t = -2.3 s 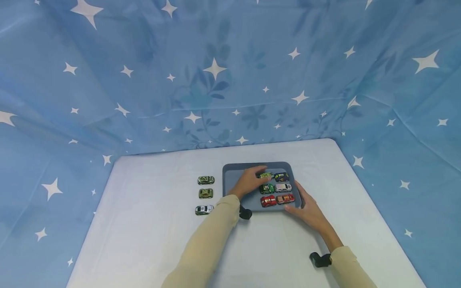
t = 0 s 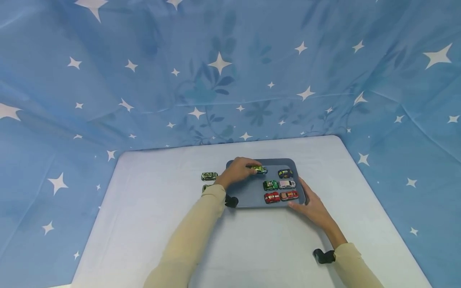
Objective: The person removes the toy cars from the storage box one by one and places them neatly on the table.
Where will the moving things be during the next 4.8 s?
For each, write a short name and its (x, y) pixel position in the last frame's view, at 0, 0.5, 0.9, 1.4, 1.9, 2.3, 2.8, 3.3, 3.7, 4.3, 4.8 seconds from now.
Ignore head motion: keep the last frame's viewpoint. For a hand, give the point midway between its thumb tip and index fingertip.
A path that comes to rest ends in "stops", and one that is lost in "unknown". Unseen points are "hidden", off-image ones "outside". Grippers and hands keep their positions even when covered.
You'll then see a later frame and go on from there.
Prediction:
lime green toy car: (259, 170) (247, 166) (234, 165) (216, 165) (197, 163) (189, 164) (187, 172) (187, 177) stops
left hand: (263, 169) (251, 166) (238, 165) (219, 165) (199, 162) (191, 163) (189, 171) (189, 176) (190, 176) (190, 178) (192, 171)

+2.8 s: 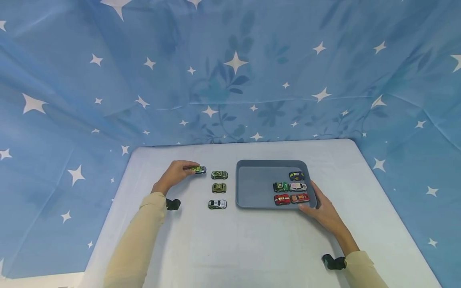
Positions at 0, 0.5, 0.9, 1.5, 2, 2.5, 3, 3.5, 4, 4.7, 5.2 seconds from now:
left hand: (200, 169) (200, 174) (201, 175) (200, 176) (203, 169) (204, 161) (219, 154) (235, 153) (251, 154) (272, 163) (282, 171)

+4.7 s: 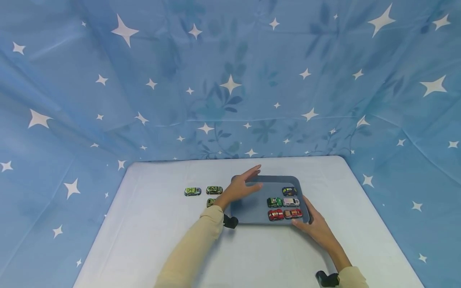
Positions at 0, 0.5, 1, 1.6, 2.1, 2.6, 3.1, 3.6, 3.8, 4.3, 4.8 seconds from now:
emerald green toy car: (274, 202) (274, 202) (274, 202) (275, 201) (274, 201) (274, 202) (274, 201) (271, 198) (267, 195) (257, 191) (242, 189)
left hand: (265, 176) (274, 185) (281, 196) (283, 201) (281, 202) (281, 202) (280, 201) (277, 198) (274, 196) (263, 191) (248, 189)

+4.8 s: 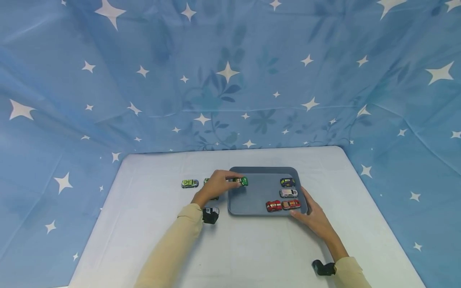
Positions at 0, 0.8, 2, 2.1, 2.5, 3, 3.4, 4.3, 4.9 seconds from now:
emerald green toy car: (240, 182) (216, 181) (186, 191) (186, 191) (188, 194) stops
left hand: (246, 182) (222, 181) (191, 191) (191, 191) (193, 194) unknown

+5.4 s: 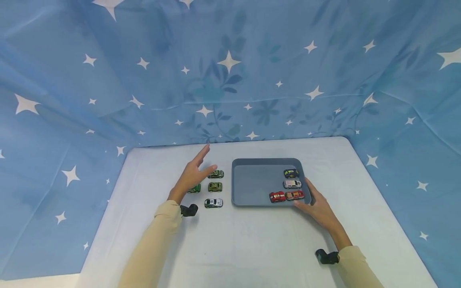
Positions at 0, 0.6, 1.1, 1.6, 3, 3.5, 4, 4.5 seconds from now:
left hand: (216, 156) (244, 159) (265, 165) (277, 171) (284, 195) (283, 196) (283, 196) (281, 193)

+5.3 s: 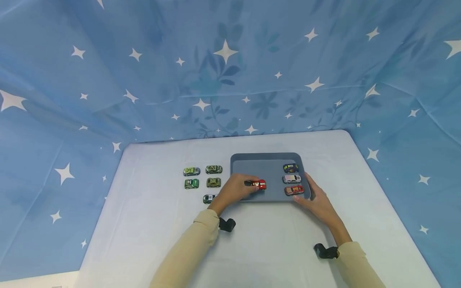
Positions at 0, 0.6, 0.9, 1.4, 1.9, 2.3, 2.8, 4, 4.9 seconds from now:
red toy car with white markings: (258, 184) (241, 181) (231, 182) (215, 185) (197, 188) (189, 193) hidden (190, 199) (191, 199)
left hand: (264, 185) (245, 182) (235, 183) (219, 186) (200, 189) (191, 194) unknown

